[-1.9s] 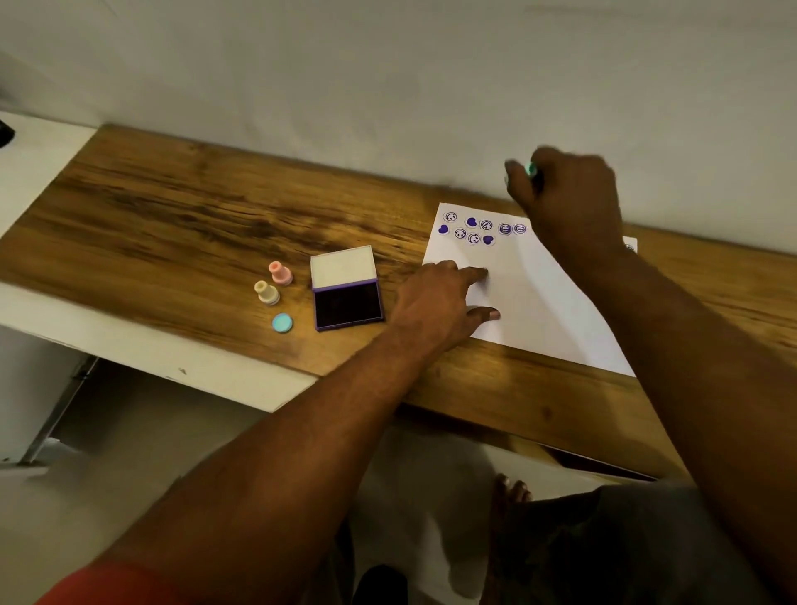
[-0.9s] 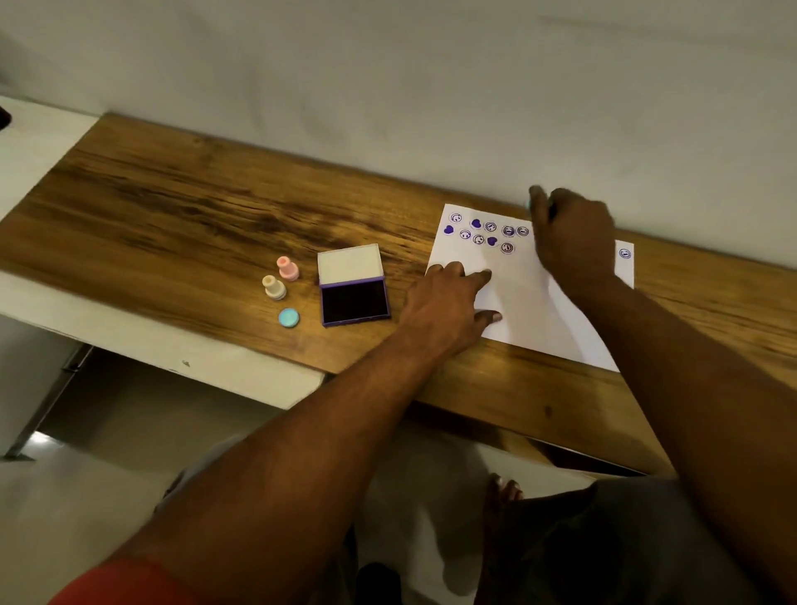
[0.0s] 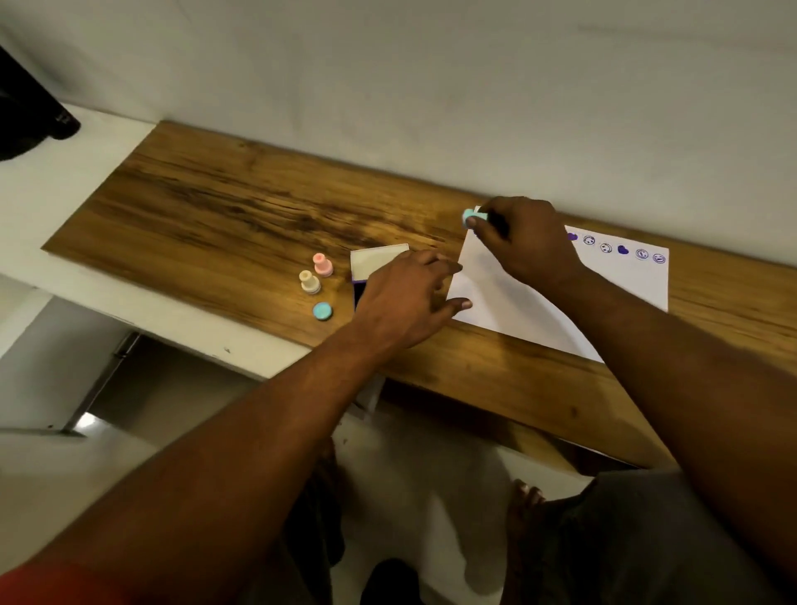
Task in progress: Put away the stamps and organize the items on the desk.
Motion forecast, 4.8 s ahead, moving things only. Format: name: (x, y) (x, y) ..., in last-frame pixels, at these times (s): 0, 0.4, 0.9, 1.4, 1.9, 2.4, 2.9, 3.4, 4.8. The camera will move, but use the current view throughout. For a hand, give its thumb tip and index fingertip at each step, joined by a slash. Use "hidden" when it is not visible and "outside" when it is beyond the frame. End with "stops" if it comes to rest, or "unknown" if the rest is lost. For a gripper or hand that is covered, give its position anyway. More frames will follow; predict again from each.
blue stamp: (473, 216) (358, 268) (310, 305) (317, 305) (319, 303) (307, 297) stops
purple ink pad with white lid: (365, 284) (365, 284) (365, 284) (365, 284) (365, 284) (365, 284) (384, 291) (376, 296) (372, 301)
left hand: (470, 297)/(459, 261) (327, 309)/(312, 301) (328, 323)/(308, 305) (320, 316)/(309, 308) (322, 316)/(308, 309) (315, 309)/(299, 296) (358, 320)/(316, 335) (367, 318)/(328, 335) (371, 319)/(340, 323)
right hand: (471, 215)/(478, 219) (357, 273)/(358, 257) (311, 307)/(308, 287) (319, 310)/(314, 288) (312, 305)/(312, 287) (374, 265)/(381, 238) (381, 273)/(381, 243) (376, 257)/(378, 246) (381, 316)/(372, 303)

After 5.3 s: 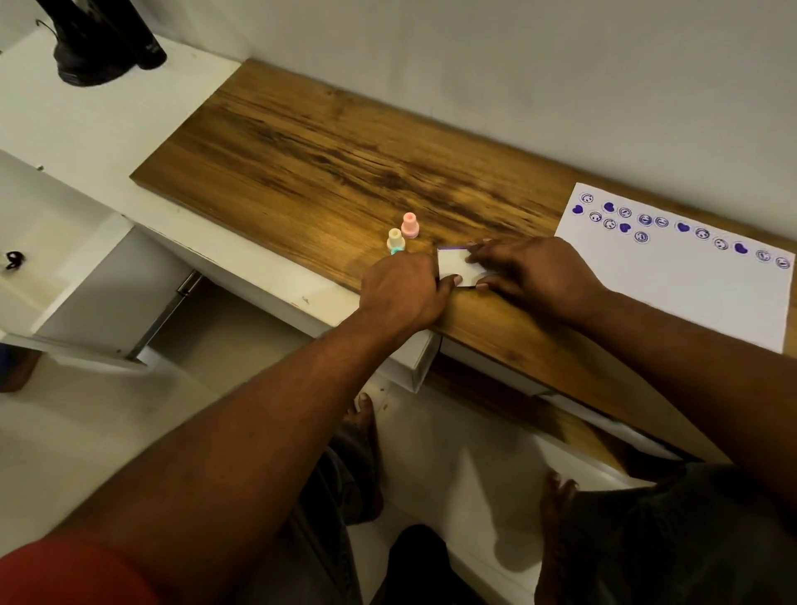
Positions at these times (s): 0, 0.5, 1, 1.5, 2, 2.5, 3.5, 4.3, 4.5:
purple ink pad with white lid: (464, 267) (471, 262) (479, 245) (492, 217) (526, 187) stops
pink stamp: (410, 225) (410, 225) (410, 225) (410, 225) (410, 225) (410, 225) (417, 202) (497, 151) (497, 150)
left hand: (456, 270)/(426, 270) (461, 272)/(430, 269) (478, 293)/(458, 299) (474, 284)/(450, 288) (475, 265)/(452, 272) (476, 260)/(453, 266) (380, 233)/(374, 216) (393, 235)/(383, 216) (391, 233)/(380, 213)
right hand: (479, 281)/(466, 254) (474, 279)/(505, 253) (462, 255)/(496, 222) (484, 250)/(503, 191) (514, 217)/(537, 161) (515, 221)/(537, 163) (413, 205)/(415, 194) (486, 150)/(507, 135) (492, 168)/(518, 143)

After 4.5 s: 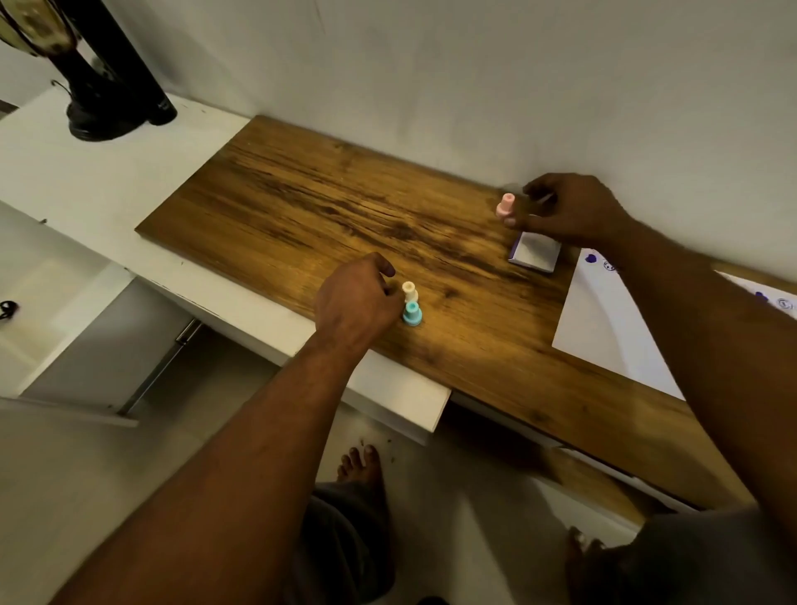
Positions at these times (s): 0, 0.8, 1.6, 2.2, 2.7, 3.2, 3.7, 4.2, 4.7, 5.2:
blue stamp: (412, 313) (412, 313) (412, 313) (412, 313) (454, 256) (480, 240) (483, 239) stops
pale yellow stamp: (410, 292) (419, 281) (494, 222) stops
left hand: (402, 287)/(390, 266) (411, 291)/(406, 279) (396, 289)/(399, 284) (412, 338)/(404, 309) (422, 302)/(412, 294) (425, 305)/(413, 297) (429, 303)/(417, 297) stops
right hand: (502, 222)/(526, 196) (422, 290)/(411, 270) (487, 221)/(513, 225) (439, 280)/(448, 259) (449, 258)/(459, 244) (473, 242)/(488, 230) (477, 243)/(493, 231) (482, 241)/(496, 228) (506, 209)/(541, 195) (513, 268)/(541, 217)

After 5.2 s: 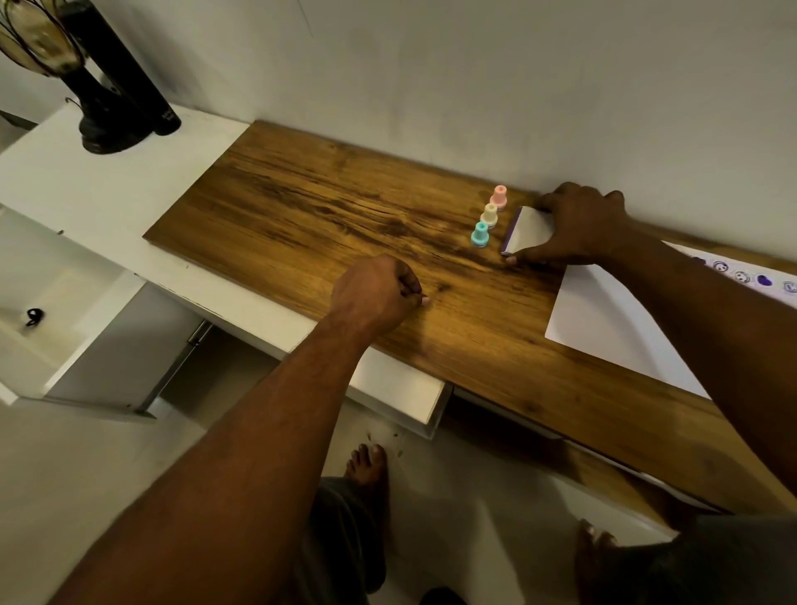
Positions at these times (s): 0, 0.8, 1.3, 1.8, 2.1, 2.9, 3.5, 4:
left hand: (427, 296)/(417, 291) (438, 297)/(426, 289) (488, 299)/(479, 286) (591, 357)/(582, 300) (583, 359)/(573, 301) (595, 340)/(585, 294) (571, 332)/(555, 306) (574, 340)/(556, 309)
right hand: (505, 261)/(535, 208) (514, 273)/(542, 213) (574, 229)/(600, 188) (767, 376)/outside (762, 378)/outside (793, 320)/outside (696, 326)/(719, 301) (699, 342)/(722, 319)

